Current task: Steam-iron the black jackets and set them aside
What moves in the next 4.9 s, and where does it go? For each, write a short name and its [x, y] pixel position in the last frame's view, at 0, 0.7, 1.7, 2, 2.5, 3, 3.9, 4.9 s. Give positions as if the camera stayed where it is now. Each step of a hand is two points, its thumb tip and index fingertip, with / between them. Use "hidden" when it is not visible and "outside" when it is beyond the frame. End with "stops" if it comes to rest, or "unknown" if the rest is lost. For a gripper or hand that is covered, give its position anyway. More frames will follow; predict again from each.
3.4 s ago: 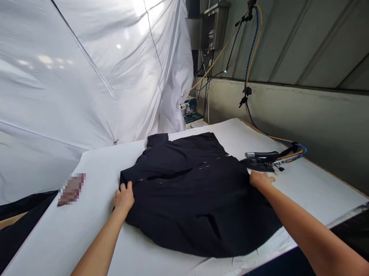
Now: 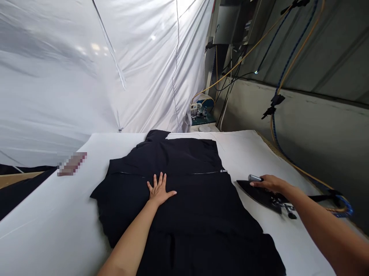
black jacket: [180, 199] [180, 199] [180, 199] [178, 193] [180, 192] [187, 186] [185, 184] [180, 198]
steam iron with hose: [265, 193] [207, 167] [178, 173] [160, 177] [137, 180] [144, 165] [142, 141] [174, 146]
left hand: [175, 192]/[166, 174] [175, 193]/[162, 173] [146, 191]/[138, 172] [117, 180]/[118, 174] [106, 181]/[105, 186] [112, 163]/[113, 156] [108, 169]/[107, 170] [127, 162]/[125, 154]
right hand: [251, 181]/[260, 185] [195, 167]/[202, 164] [166, 173]/[174, 168] [146, 179]/[157, 173] [122, 184]/[136, 177] [132, 159]/[145, 159] [130, 137]/[142, 137] [163, 139]/[172, 139]

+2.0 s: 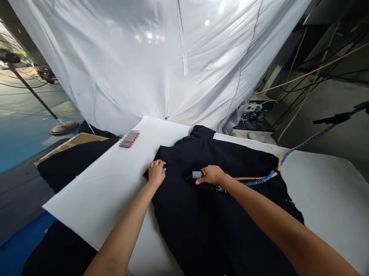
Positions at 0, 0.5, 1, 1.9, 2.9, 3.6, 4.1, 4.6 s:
black jacket: [213, 201] [216, 200] [223, 197] [219, 193] [208, 203] stops
steam iron with hose: [209, 182] [183, 177] [188, 161] [186, 136] [220, 148] [202, 148] [212, 146] hidden
left hand: [165, 169]/[166, 163] [155, 166]/[154, 171] [161, 151]/[162, 144] [157, 156]/[155, 156] [173, 154]/[172, 146] [174, 154]/[170, 146] [176, 149]/[176, 142] [177, 147]/[174, 140]
right hand: [196, 180]/[204, 176] [173, 177]/[183, 174] [182, 154]/[192, 157] [180, 130]/[189, 133] [212, 140]/[220, 142] [195, 145]/[201, 145] [203, 140]/[212, 141] unknown

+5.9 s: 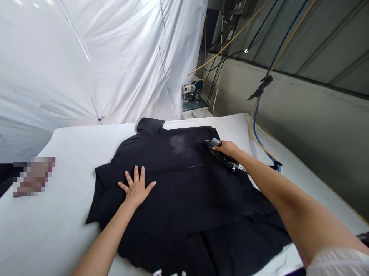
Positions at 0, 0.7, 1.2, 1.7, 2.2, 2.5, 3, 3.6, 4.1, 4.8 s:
black jacket: [182, 192] [182, 192] [188, 182] [185, 184] [187, 193] [195, 206] stops
steam iron with hose: [225, 156] [249, 179] [249, 190] [241, 198] [195, 227] [167, 232] [113, 215] [186, 261] [209, 210] [231, 169]
left hand: [155, 180]/[144, 168] [173, 194]/[160, 183] [193, 232]/[185, 231] [165, 256]/[176, 259] [119, 234]/[112, 239] [92, 245]/[92, 243] outside [76, 249]/[80, 238] [129, 215]/[131, 208] [156, 196]/[158, 192]
right hand: [211, 148]/[218, 147] [239, 175]/[241, 170] [239, 193]/[241, 183] [228, 195]/[233, 186] [178, 237]/[185, 216] [144, 245]/[156, 219] [87, 230]/[106, 206] outside/[176, 249] [194, 212]/[200, 197] [221, 163]/[226, 159]

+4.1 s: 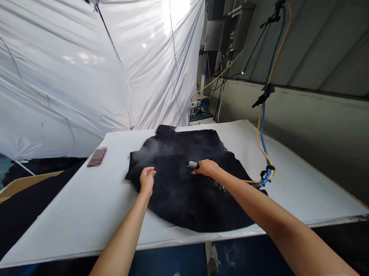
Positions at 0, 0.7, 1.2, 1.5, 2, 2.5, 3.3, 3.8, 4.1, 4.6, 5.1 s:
black jacket: [190, 178] [190, 178] [190, 178] [195, 176] [184, 171] [182, 167] [186, 156] [194, 155] [190, 156] [183, 156] [178, 154]
steam iron with hose: [205, 176] [227, 158] [251, 158] [253, 160] stops
left hand: [153, 171]/[154, 168] [169, 164]/[170, 163] [188, 174]/[184, 167] [189, 180]/[186, 172] [190, 187]/[189, 187] [179, 164]/[176, 168] [155, 157]/[154, 157] [155, 161]/[155, 159] [179, 164]/[179, 155] [160, 142]/[163, 141] [156, 143]/[158, 138]
right hand: [193, 173]/[199, 168] [217, 151]/[222, 151] [245, 147]/[248, 146] [234, 165]/[237, 165] [220, 181]/[221, 180] [238, 186]/[238, 184] [204, 156]/[203, 153] [191, 133]/[197, 127] [184, 142]/[187, 137] [179, 134]/[181, 134] [174, 124]/[174, 123]

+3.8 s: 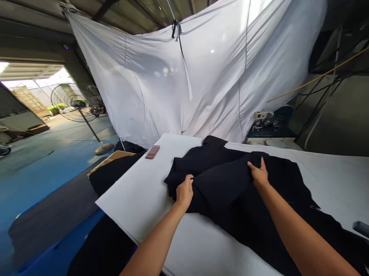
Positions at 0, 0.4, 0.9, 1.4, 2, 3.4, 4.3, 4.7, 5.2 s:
black jacket: [242, 192] [238, 194] [229, 193] [224, 187] [224, 202] [228, 200] [227, 198] [228, 201] [226, 203]
steam iron with hose: [362, 230] [362, 230] [362, 230] [362, 230] [362, 230] [362, 230] [362, 230] [362, 230] outside
left hand: [190, 180]/[192, 177] [217, 196]/[220, 183] [201, 157]/[205, 157] [198, 156]/[201, 151] [197, 157]/[198, 155] [266, 197]/[267, 193] [270, 213]/[267, 201] [277, 227]/[273, 206] [288, 242]/[286, 224]
right hand: [245, 160]/[257, 154] [231, 168]/[237, 162] [227, 154]/[229, 155] [223, 139]/[224, 138] [291, 188]/[281, 185] [290, 218]/[287, 218] [286, 235]/[296, 249] [295, 231]/[301, 246] [362, 234]/outside

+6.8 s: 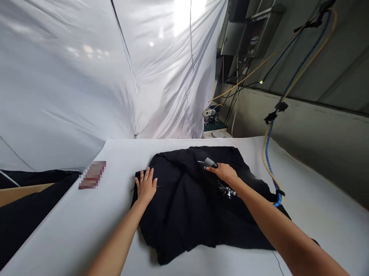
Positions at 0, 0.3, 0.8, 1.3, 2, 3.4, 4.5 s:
steam iron with hose: [222, 179] [192, 166] [173, 158] [213, 154] [207, 179] [312, 216] [303, 207]
left hand: [155, 178]/[153, 169] [160, 161]/[160, 153] [143, 161]/[141, 155] [164, 162]/[164, 155] [160, 164]/[157, 157] [220, 201]/[217, 185] [193, 170]/[195, 164]
right hand: [207, 166]/[215, 169] [182, 163]/[190, 162] [164, 154]/[174, 154] [204, 146]/[213, 148] [194, 177]/[203, 176] [293, 190]/[304, 199] [237, 209]/[243, 208]

